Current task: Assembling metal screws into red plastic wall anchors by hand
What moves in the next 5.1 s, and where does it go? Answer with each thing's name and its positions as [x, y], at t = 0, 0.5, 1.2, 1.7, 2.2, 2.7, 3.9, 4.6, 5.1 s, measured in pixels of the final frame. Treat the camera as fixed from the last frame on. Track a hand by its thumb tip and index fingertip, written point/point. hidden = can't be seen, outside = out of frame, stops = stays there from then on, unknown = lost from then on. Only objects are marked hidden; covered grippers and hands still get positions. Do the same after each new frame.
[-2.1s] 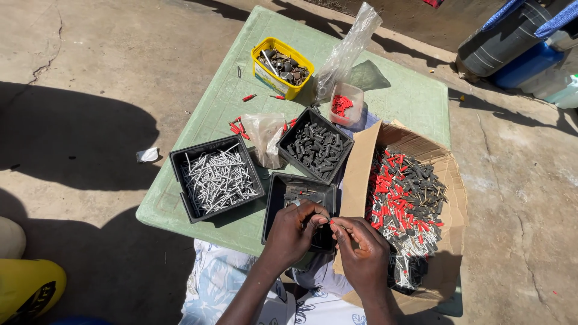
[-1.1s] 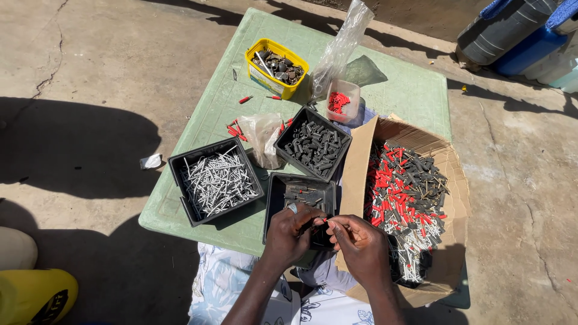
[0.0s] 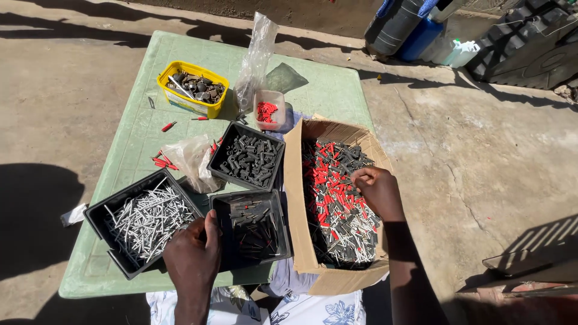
red plastic anchor with metal pin: hidden hidden [318, 213] [314, 210] [316, 210] [285, 226] [280, 236] [278, 238] [286, 229]
small black plastic sleeve: hidden hidden hidden hidden hidden [273, 224] [274, 232] [268, 238] [259, 220]
left hand: [212, 215]/[215, 234] [222, 215]/[219, 239] [266, 165]/[270, 162] [239, 158]/[240, 160] [262, 171]/[264, 170] [267, 227]/[270, 224] [273, 233]/[269, 231] [262, 235]/[265, 239] [258, 227]/[256, 230]
right hand: [358, 179]/[352, 182] [344, 199]/[342, 202] [324, 221]/[322, 217] [320, 220]/[317, 218] [324, 219]/[320, 212] [293, 232]/[288, 228] [284, 239]/[281, 236] [289, 238]/[285, 236] [293, 231]/[289, 230]

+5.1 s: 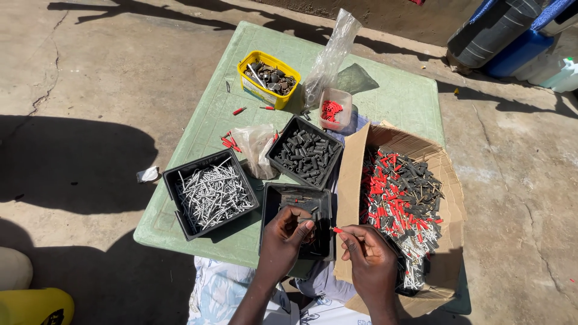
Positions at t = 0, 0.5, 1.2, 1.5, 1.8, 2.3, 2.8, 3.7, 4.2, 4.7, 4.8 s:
red plastic anchor with metal pin: [338, 230] [335, 237] [341, 230] [344, 227] [353, 224] [353, 231] [347, 231] [337, 230] [334, 231] hidden hidden
small black plastic sleeve: hidden hidden hidden hidden hidden [334, 201] [336, 229] [330, 228] [329, 230] hidden hidden
left hand: [311, 221]/[309, 223] [334, 234]/[330, 248] [341, 234]/[325, 245] [325, 168]/[305, 177] [335, 151]/[324, 143] [334, 207]/[336, 194] [332, 228]/[329, 227] [330, 230]/[330, 224] [329, 229]/[326, 228] [328, 236]/[332, 239] [330, 237]/[330, 242]
right hand: [345, 233]/[341, 231] [344, 238]/[336, 239] [348, 239]/[337, 235] [356, 231]/[348, 230] [365, 231]/[357, 223] [360, 236]/[358, 232] [354, 235]/[353, 231] [345, 235]/[343, 230] [341, 238]/[338, 235] [339, 239]/[336, 239] [338, 240]/[335, 240]

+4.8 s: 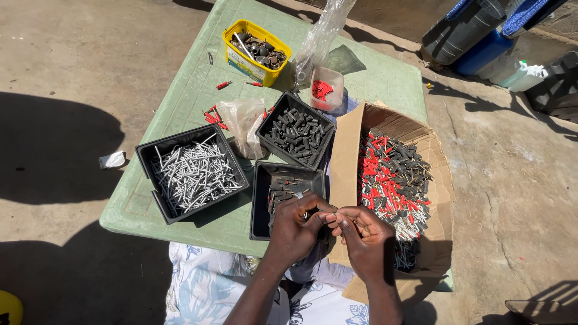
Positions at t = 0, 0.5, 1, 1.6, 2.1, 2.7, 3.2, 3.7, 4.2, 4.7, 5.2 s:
red plastic anchor with metal pin: hidden hidden hidden hidden hidden hidden hidden hidden hidden [354, 200] [343, 205]
left hand: [334, 211]/[333, 217] [315, 222]/[333, 212] [303, 200]/[289, 202] [304, 203]/[293, 197] [306, 203]/[297, 199] [309, 208]/[303, 200] [304, 212]/[302, 199] [303, 209]/[301, 199] [301, 209]/[299, 200] [297, 170]/[299, 164] [313, 133]/[314, 132]
right hand: [339, 215]/[335, 216] [338, 219]/[334, 225] [407, 180]/[400, 181] [376, 173]/[378, 179] [373, 170]/[372, 175] [366, 170]/[374, 172] [363, 183]/[369, 181] [376, 178]/[368, 172] [390, 175]/[383, 170] [366, 209]/[357, 202] [355, 212]/[348, 207]

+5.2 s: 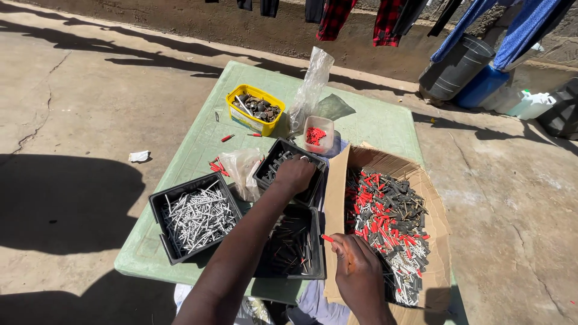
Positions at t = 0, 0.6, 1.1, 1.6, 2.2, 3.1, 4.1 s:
red plastic anchor with metal pin: [327, 238] [329, 239] [330, 238] [331, 238] [332, 240] [297, 179] [275, 210]
small black plastic sleeve: hidden hidden hidden hidden hidden [283, 197] [271, 211]
left hand: [306, 174]/[308, 173] [300, 166]/[302, 166] [302, 174]/[307, 171] [301, 179]/[308, 181] [306, 172]/[307, 172] [283, 203]/[281, 198] [269, 211]/[273, 206]
right hand: [338, 245]/[332, 240] [340, 247]/[332, 239] [342, 246]/[332, 238] [342, 245]/[334, 240] [343, 247]/[336, 241] [303, 180]/[299, 176] [283, 204]/[277, 206]

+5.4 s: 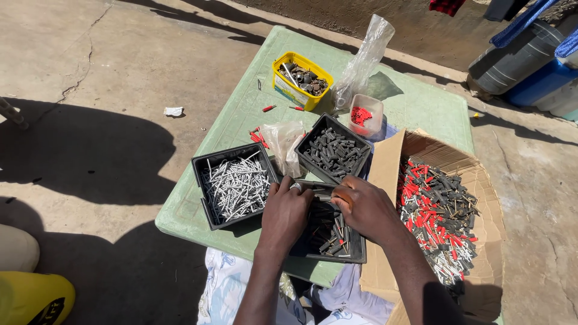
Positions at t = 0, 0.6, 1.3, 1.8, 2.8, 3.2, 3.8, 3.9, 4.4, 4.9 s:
red plastic anchor with metal pin: hidden hidden hidden hidden hidden [370, 211] [364, 217] stops
left hand: [308, 202]/[309, 198] [319, 202]/[323, 193] [340, 217]/[344, 210] [348, 223]/[355, 215] [341, 221]/[355, 212] [352, 212]/[354, 215] [350, 212]/[355, 216] [346, 212]/[353, 216] [349, 209]/[354, 214] [352, 208]/[361, 211]
right hand: [334, 200]/[333, 196] [408, 156]/[402, 155] [441, 195]/[436, 190] [419, 182]/[414, 178] [427, 177]/[423, 175] [379, 215]/[377, 207] [375, 219]/[369, 219] [373, 220]/[367, 220] [370, 220]/[365, 222] [374, 218]/[367, 217]

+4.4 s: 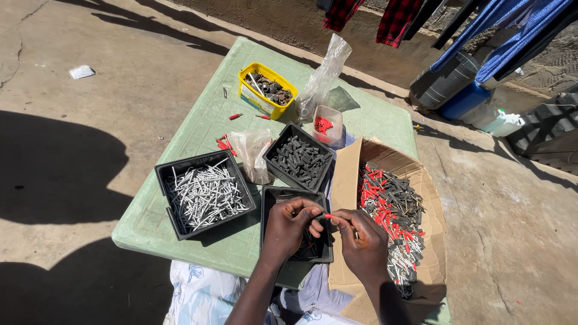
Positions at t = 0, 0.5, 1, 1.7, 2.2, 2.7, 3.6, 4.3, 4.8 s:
left hand: [318, 209]/[323, 213] [321, 206]/[329, 209] [320, 209]/[324, 209] [325, 218]/[334, 210] [326, 220]/[331, 219] [327, 218]/[335, 219] [303, 221]/[311, 212] [290, 208]/[278, 212] [281, 189]/[273, 192]
right hand: [338, 216]/[333, 219] [341, 215]/[334, 215] [336, 218]/[333, 216] [341, 219]/[338, 216] [338, 223]/[336, 233] [341, 222]/[337, 228] [352, 224]/[349, 232] [470, 206]/[451, 215] [380, 208]/[379, 208]

